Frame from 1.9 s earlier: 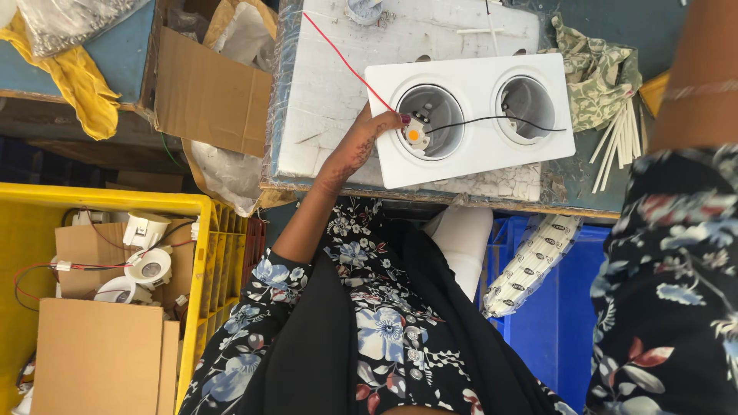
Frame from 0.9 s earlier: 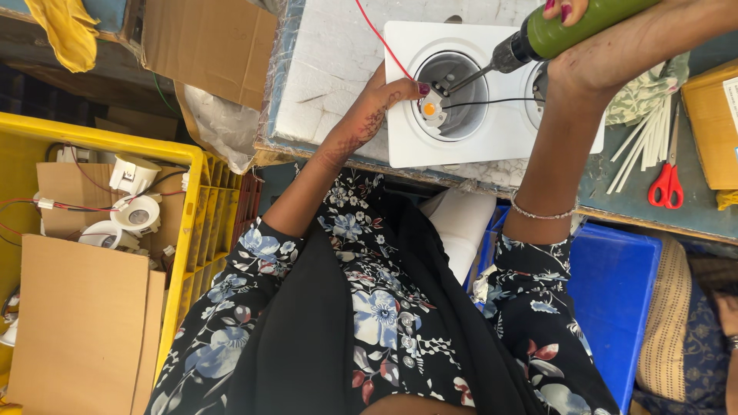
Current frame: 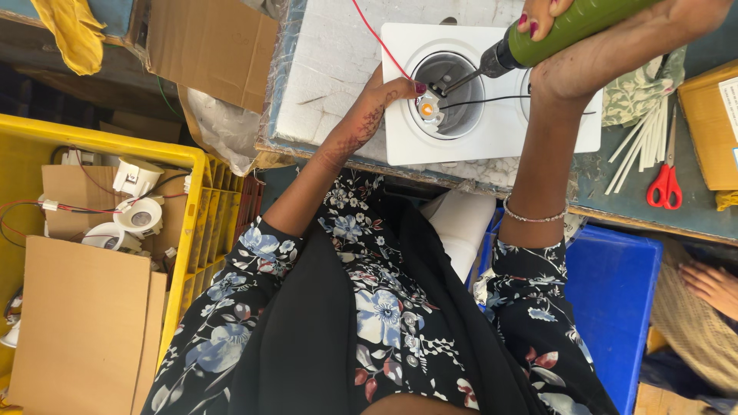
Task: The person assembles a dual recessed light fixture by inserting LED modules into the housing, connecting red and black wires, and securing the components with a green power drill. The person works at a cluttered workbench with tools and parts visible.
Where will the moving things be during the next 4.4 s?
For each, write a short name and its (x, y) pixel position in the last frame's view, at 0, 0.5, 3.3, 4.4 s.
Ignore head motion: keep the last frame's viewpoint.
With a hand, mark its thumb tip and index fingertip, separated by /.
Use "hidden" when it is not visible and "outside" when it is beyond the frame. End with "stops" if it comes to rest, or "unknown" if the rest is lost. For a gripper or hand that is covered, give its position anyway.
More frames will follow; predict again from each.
green power drill: (553, 30) (553, 17) (552, 22) (536, 37)
left hand: (415, 89)/(416, 66) (415, 88)/(419, 65) (431, 68)/outside (452, 72)/(457, 75)
right hand: (663, 16)/outside outside outside outside

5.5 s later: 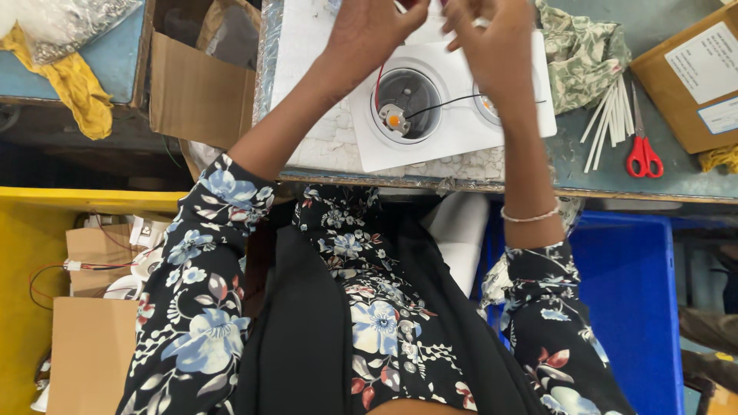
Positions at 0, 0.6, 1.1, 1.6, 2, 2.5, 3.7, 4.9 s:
white dual recessed light housing: (452, 101) (452, 101) (452, 101) (452, 101) (452, 101) (452, 101) (445, 96) (433, 84)
LED module with red and black wires: (393, 119) (387, 117) (401, 107) (407, 107) (402, 110) (391, 117) (388, 117) (382, 113)
small black wire clamp: hidden (446, 13) (457, 5) (456, 15) (446, 22) hidden (326, 67) (326, 67)
left hand: (424, 7)/(417, 1) (443, 11)/(437, 4) (446, 11)/outside (444, 15)/(450, 5) (431, 22)/(437, 13) unknown
right hand: outside (456, 8)/(452, 3) (468, 11)/(465, 1) (464, 22)/(461, 10) (454, 24)/(455, 19) (470, 103)/(472, 102) (444, 41)/(430, 26) (430, 83)/(439, 83)

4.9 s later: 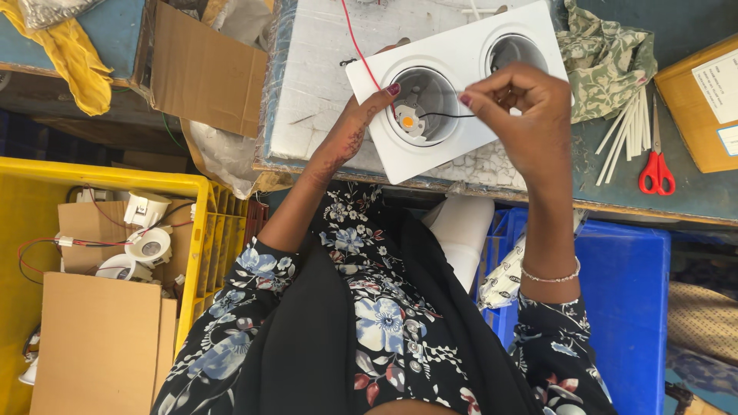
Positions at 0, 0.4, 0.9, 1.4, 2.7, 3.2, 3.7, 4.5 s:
LED module with red and black wires: (408, 121) (407, 120) (404, 118) (411, 121) (412, 122) (404, 112) (422, 99) (411, 121)
left hand: (393, 92)/(397, 56) (393, 94)/(395, 59) (384, 91)/(390, 62) (381, 81)/(395, 74) (388, 67)/(400, 54) outside outside (398, 104)/(390, 56)
right hand: (462, 93)/(471, 94) (423, 116)/(443, 116) (421, 116)/(438, 116) (422, 107)/(435, 107) (433, 82)/(428, 80) (443, 77)/(439, 80) (411, 105)/(415, 100) (474, 75)/(495, 51)

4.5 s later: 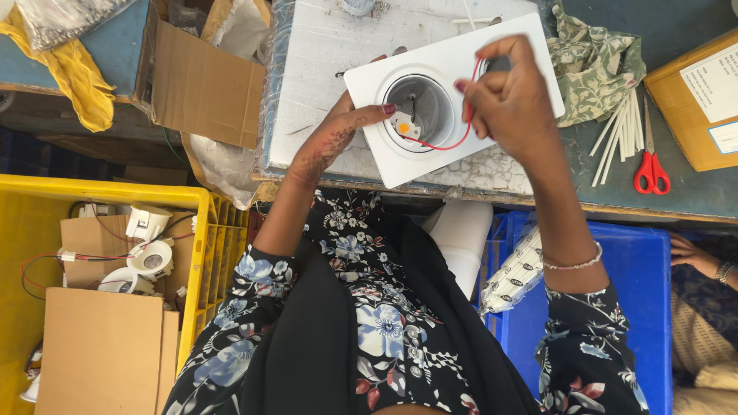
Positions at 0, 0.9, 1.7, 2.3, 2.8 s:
left hand: (389, 112)/(381, 66) (349, 76)/(380, 72) (396, 71)/(403, 54) (382, 45)/(384, 20) outside
right hand: (462, 81)/(481, 58) (408, 106)/(424, 103) (419, 105)/(418, 103) (457, 64)/(455, 60) (549, 87)/(569, 69)

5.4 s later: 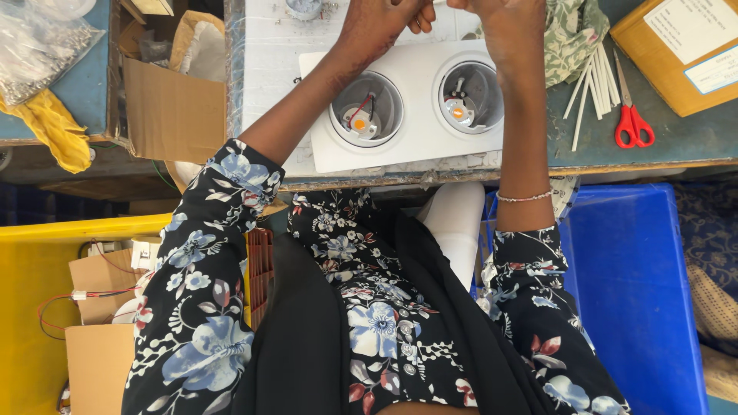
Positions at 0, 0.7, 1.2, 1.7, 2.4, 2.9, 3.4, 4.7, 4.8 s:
left hand: outside/(427, 16) (373, 58)/(388, 45) (342, 57)/(356, 59) (320, 75)/(349, 70) (332, 58)/(366, 59) (338, 64)/(367, 68) (338, 58)/(371, 60) (344, 58)/(373, 66) (345, 59)/(373, 66)
right hand: outside (397, 36)/(394, 27) (386, 25)/(395, 40) (379, 42)/(400, 55) (385, 30)/(398, 48) (388, 32)/(400, 48) (390, 26)/(401, 45) stops

